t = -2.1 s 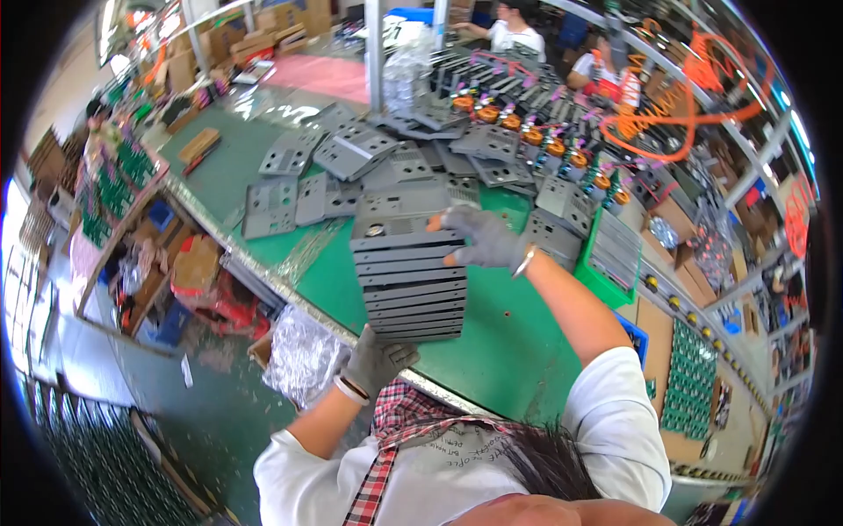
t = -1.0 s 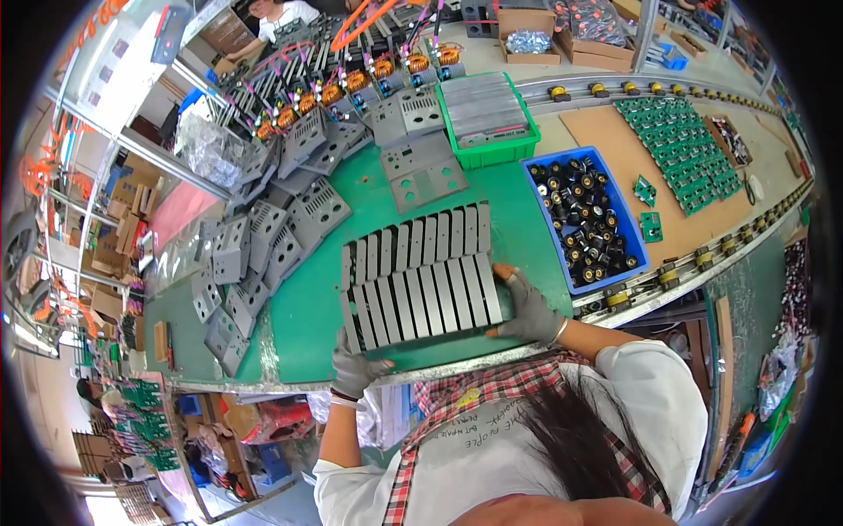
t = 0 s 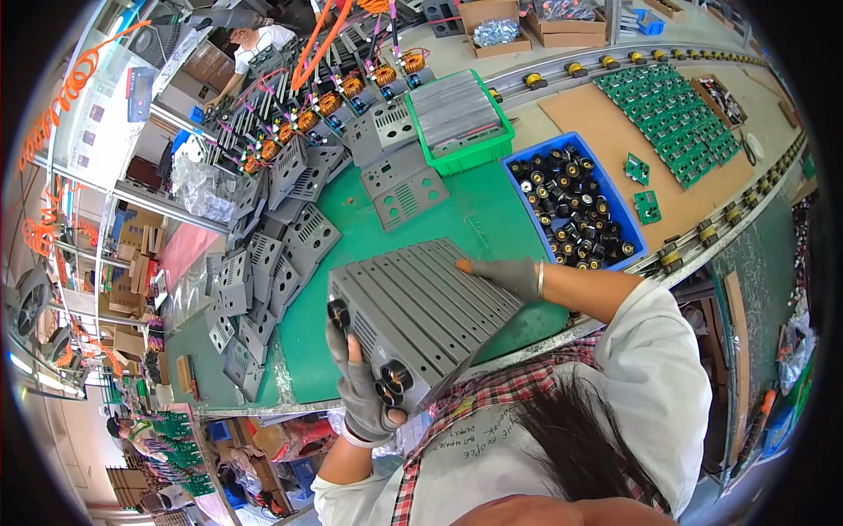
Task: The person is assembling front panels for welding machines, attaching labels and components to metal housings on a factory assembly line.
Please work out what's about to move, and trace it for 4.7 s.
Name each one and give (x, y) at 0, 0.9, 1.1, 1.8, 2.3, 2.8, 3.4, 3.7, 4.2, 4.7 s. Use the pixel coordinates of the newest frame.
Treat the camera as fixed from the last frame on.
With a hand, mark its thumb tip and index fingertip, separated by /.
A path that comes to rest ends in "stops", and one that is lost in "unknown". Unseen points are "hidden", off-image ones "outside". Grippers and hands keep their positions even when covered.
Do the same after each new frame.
stack of gray metal panels: (419, 316) (425, 254) (424, 258) (441, 263) (429, 263) stops
MIG 200 label: hidden hidden hidden (460, 132) (461, 236) (380, 359) (376, 351) (379, 349) (378, 348) (407, 391)
left hand: (401, 417)/(350, 327) (397, 300)/(398, 279) (415, 320)/(409, 302) (419, 316)/(417, 308) (439, 367)/(421, 350) (470, 394)/(454, 385) (461, 386)/(449, 377) (463, 382)/(449, 375) (433, 383)/(419, 385) (333, 400)/(328, 404)
right hand: (458, 259)/(444, 272) (492, 262)/(485, 236) (479, 242)/(469, 220) (480, 126)/(470, 112) (482, 236)/(469, 201) (416, 386)/(395, 369) (415, 365)/(398, 371) (417, 358)/(403, 371) (412, 375)/(398, 367) (418, 402)/(403, 385)

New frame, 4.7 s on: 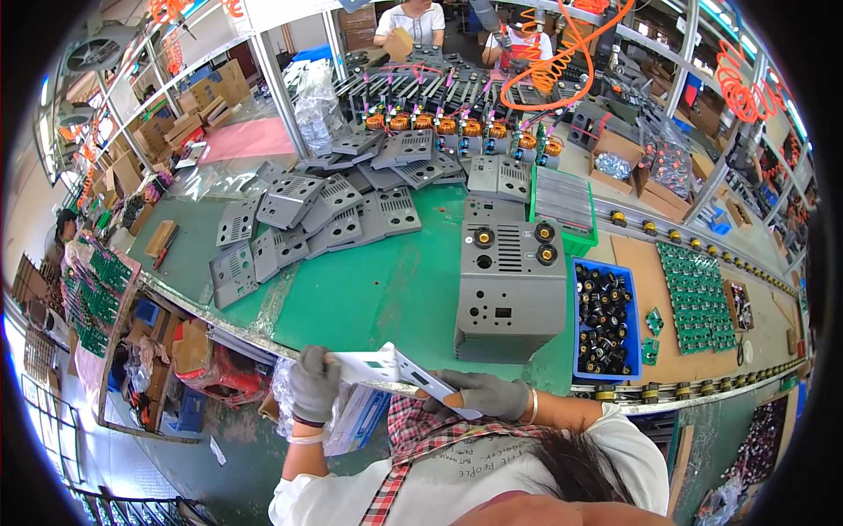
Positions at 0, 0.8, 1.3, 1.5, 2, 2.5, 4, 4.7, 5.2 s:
MIG 200 label: (432, 384) (438, 389) (399, 387) (404, 395) (388, 372) (400, 386) (568, 379) (518, 404) (489, 419)
white label backing paper: (362, 364) (283, 427) (278, 382) hidden hidden hidden hidden hidden hidden
bundle of clear plastic bags: (292, 401) (292, 401) (292, 401) (305, 402) (315, 413) (311, 406) (389, 444) (397, 454) (397, 454)
left hand: (330, 358)/(324, 359) (299, 421)/(297, 421) (294, 412)/(287, 410) (320, 415)/(311, 413) (341, 455)/(335, 454) (353, 442)/(347, 442) (411, 438)/(398, 435) (374, 448)/(363, 445) (296, 421)/(313, 415)
right hand: (447, 396)/(423, 379) (465, 421)/(441, 388) (446, 427)/(429, 396) (430, 417)/(414, 386) (409, 401)/(393, 369) (421, 409)/(407, 381) (583, 413)/(551, 376) (545, 433)/(500, 404) (514, 450)/(471, 416)

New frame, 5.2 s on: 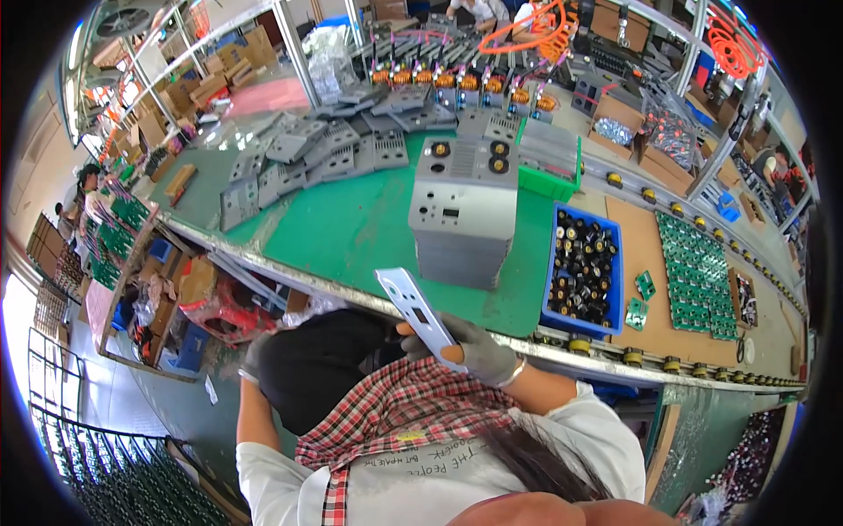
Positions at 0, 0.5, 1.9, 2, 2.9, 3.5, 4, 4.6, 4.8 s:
MIG 200 label: (420, 317) (321, 348) (408, 283) (420, 285) (397, 298) (393, 347) (445, 289) (477, 254) (463, 222)
left hand: (267, 335)/(284, 332) (234, 396)/(252, 383) (297, 353)/(286, 352) (279, 354)/(271, 354) (251, 353)/(260, 353) (344, 342)/(350, 350) (387, 299)/(378, 309) (416, 242)/(408, 252) (407, 215)/(399, 222)
right hand: (441, 353)/(408, 317) (353, 385)/(324, 362) (421, 325)/(392, 295) (437, 325)/(404, 290) (420, 343)/(385, 302) (437, 375)/(406, 334) (554, 312)/(540, 254) (541, 268)/(547, 277) (521, 227)/(531, 237)

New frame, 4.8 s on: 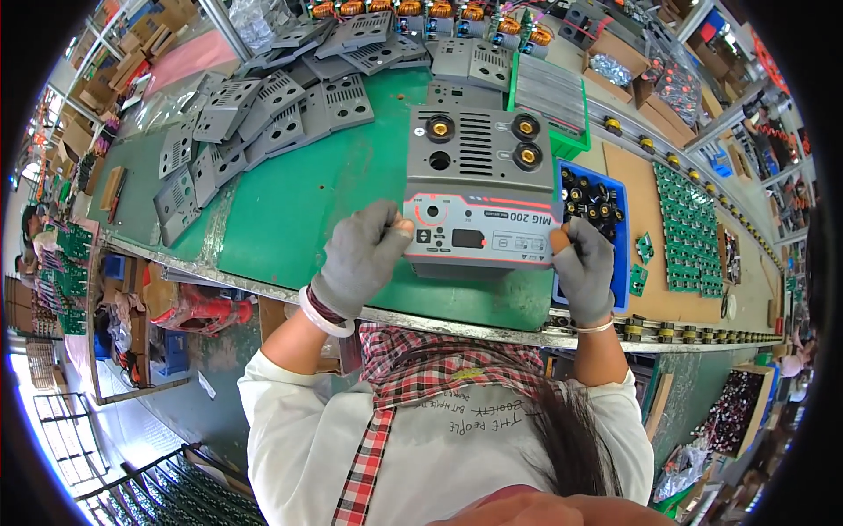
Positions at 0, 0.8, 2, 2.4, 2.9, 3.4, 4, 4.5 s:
gray front panel with sockets: (479, 178) (479, 178) (479, 178) (479, 178) (479, 178) (475, 179) (286, 179) (334, 225)
MIG 200 label: (482, 230) (485, 230) (477, 226) (468, 225) (468, 224) (472, 225) (297, 219) (336, 250)
left hand: (407, 226)/(396, 232) (412, 224)/(396, 233) (409, 221)/(394, 230) (408, 218)/(392, 231) (406, 217)/(390, 229) (414, 216)/(396, 190) (240, 213)/(248, 195) (303, 236)/(289, 232)
right hand: (553, 235)/(563, 245) (550, 235)/(563, 245) (544, 232)/(556, 241) (534, 229)/(547, 236) (534, 233)/(549, 238) (529, 237)/(548, 214) (559, 112)/(565, 99) (552, 117)/(553, 107)

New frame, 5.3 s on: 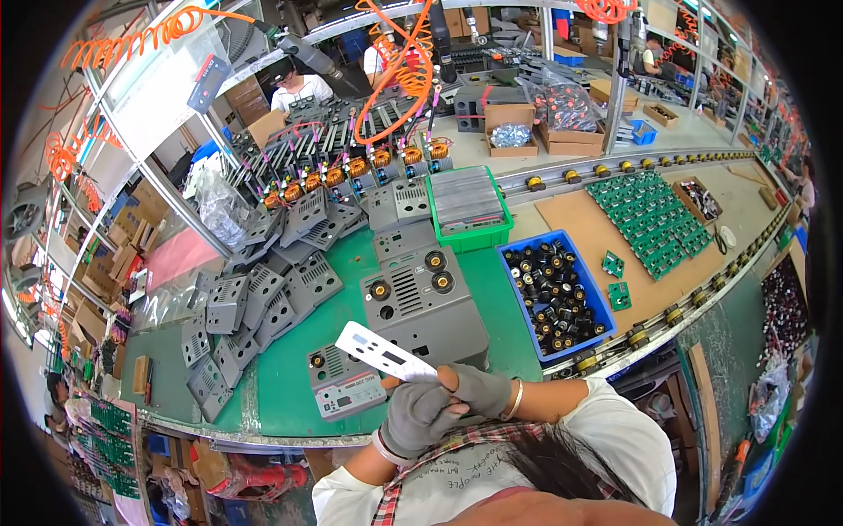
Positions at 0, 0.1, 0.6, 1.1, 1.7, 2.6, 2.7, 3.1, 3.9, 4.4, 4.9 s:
MIG 200 label: (389, 355) (384, 360) (380, 360) (379, 374) (380, 422) (390, 382) (398, 367) (410, 346) stops
white label backing paper: hidden hidden hidden (405, 401) (337, 481) hidden hidden hidden hidden hidden hidden
left hand: (466, 409)/(454, 395) (463, 412)/(450, 401) (467, 418)/(448, 402) (390, 410)/(382, 403) (338, 494)/(339, 490) (385, 415)/(388, 428) (387, 398)/(389, 413) (391, 359)/(383, 366) stops
right hand: (440, 377)/(395, 382) (436, 385)/(391, 381) (431, 376)/(396, 396) (427, 419)/(398, 375) (462, 433)/(424, 400) (496, 387)/(487, 313) (500, 352)/(498, 326) (488, 325)/(508, 327) stops

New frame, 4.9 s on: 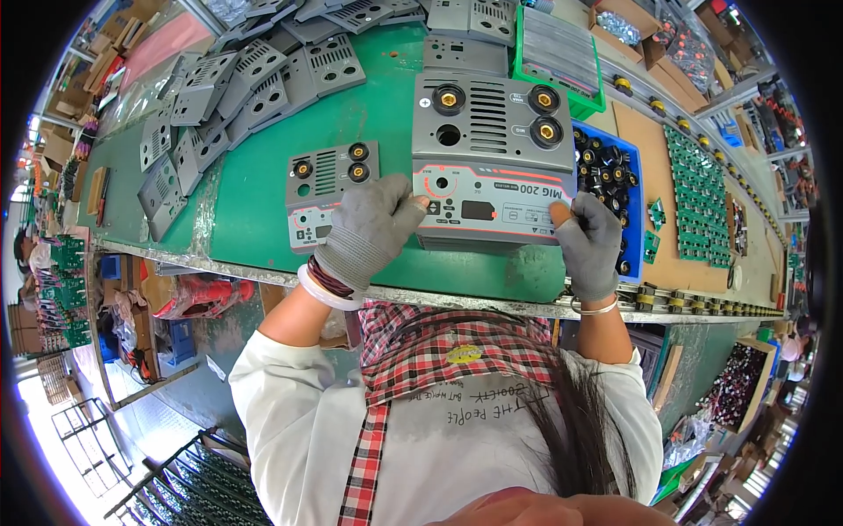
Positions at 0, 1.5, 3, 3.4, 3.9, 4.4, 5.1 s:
gray front panel with sockets: (493, 154) (493, 154) (335, 194) (335, 193) (324, 202) stops
MIG 200 label: (491, 204) (491, 197) (342, 222) (340, 220) (327, 233) stops
MIG 200 label: hidden hidden hidden (588, 51) (462, 198) (423, 205) (424, 201)
left hand: (421, 202)/(403, 203) (413, 197)/(395, 215) (297, 197)/(285, 200) (295, 200)/(285, 201) (513, 311)/(506, 294) (492, 310)/(474, 290) (461, 293)/(455, 281)
right hand: (554, 209)/(576, 224) (541, 207)/(566, 211) (566, 86)/(566, 59) (602, 71)/(601, 60) (520, 250)/(455, 212) (492, 249)/(411, 252) (463, 270)/(418, 233)

